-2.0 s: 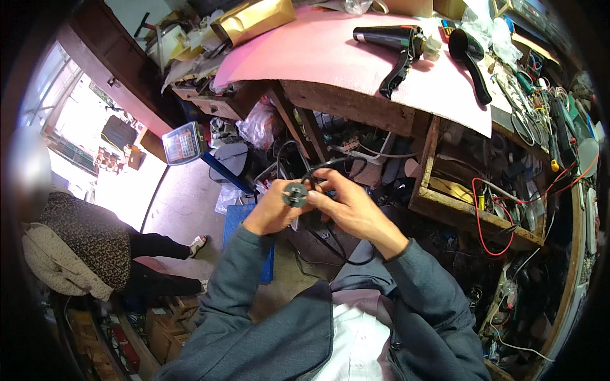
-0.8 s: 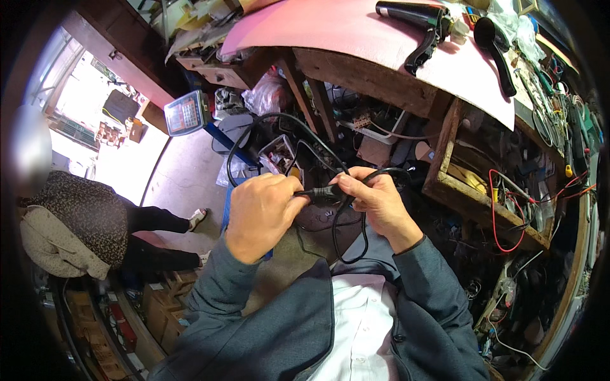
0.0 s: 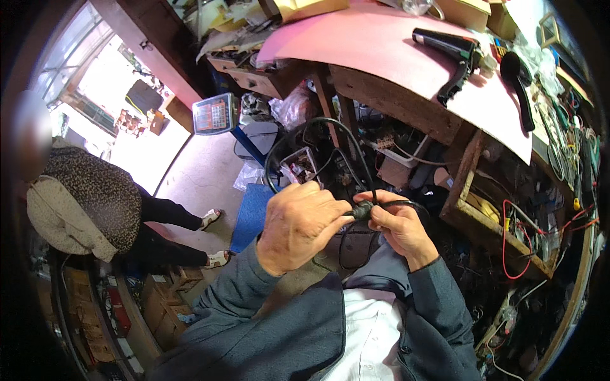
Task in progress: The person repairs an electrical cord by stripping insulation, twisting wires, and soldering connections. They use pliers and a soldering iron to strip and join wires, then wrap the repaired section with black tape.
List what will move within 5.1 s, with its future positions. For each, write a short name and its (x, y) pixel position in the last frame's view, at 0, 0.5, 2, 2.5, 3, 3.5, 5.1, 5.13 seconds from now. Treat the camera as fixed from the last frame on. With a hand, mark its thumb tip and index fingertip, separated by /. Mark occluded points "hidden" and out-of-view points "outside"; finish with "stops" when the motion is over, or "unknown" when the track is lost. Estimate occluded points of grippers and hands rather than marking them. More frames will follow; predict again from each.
black power cord with plug: (358, 210) (364, 205) (362, 213) (332, 184) (331, 202) (349, 205) stops
left hand: (347, 221)/(346, 211) (361, 222)/(359, 212) (355, 196)/(364, 173) (295, 158)/(293, 159) (297, 162)/(302, 166) (351, 186)/(361, 184) (311, 206)/(315, 203) (311, 206)/(314, 203)
right hand: (371, 210)/(360, 196) (374, 206)/(361, 195) (374, 188)/(370, 199) (409, 182)/(402, 189) (418, 196)/(402, 201) (349, 229)/(357, 225) (421, 183)/(407, 182) (422, 183)/(407, 182)

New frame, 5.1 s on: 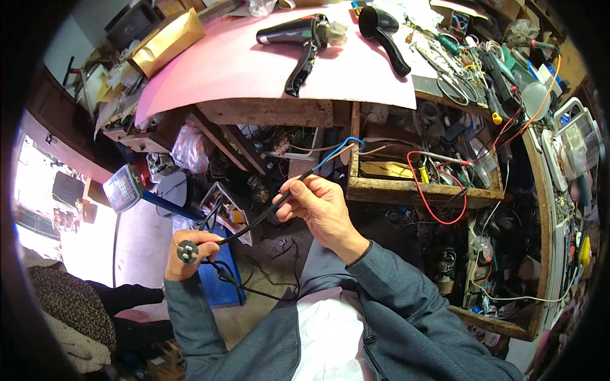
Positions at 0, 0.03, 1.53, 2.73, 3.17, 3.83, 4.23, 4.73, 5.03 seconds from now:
black power cord with plug: (238, 234) (238, 234) (250, 224) (245, 239) (253, 244) (256, 240) (260, 237) (222, 223) (227, 225)
left hand: (216, 245)/(220, 241) (215, 246)/(220, 241) (220, 231)/(226, 233) (234, 254)/(248, 239) (238, 258)/(249, 248) (263, 222)/(266, 228) (263, 224)/(266, 229) (217, 223)/(223, 226) (225, 203)/(240, 205)
right hand: (297, 184)/(285, 188) (298, 184)/(285, 188) (308, 181)/(294, 183) (333, 163)/(322, 166) (326, 167)/(313, 171) (301, 189)/(287, 191) (300, 187)/(284, 190) (325, 159)/(321, 158) (463, 87)/(464, 84)

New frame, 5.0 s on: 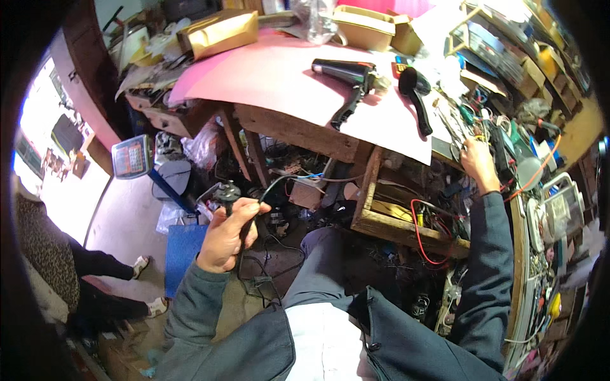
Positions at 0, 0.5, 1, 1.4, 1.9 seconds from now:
black power cord with plug: (248, 225) (252, 233) (260, 232) (261, 249) (249, 255)
large metal scissors: (456, 135) (472, 130) (347, 228) (298, 238) (291, 247)
left hand: (252, 204)/(263, 209) (257, 218)/(270, 214) (268, 215)/(276, 220) (276, 231)/(281, 234) (269, 235)/(271, 231)
right hand: (465, 149)/(466, 147) (478, 142)/(482, 139) (348, 258)/(355, 265) (293, 265)/(312, 264) (288, 262)/(296, 258)

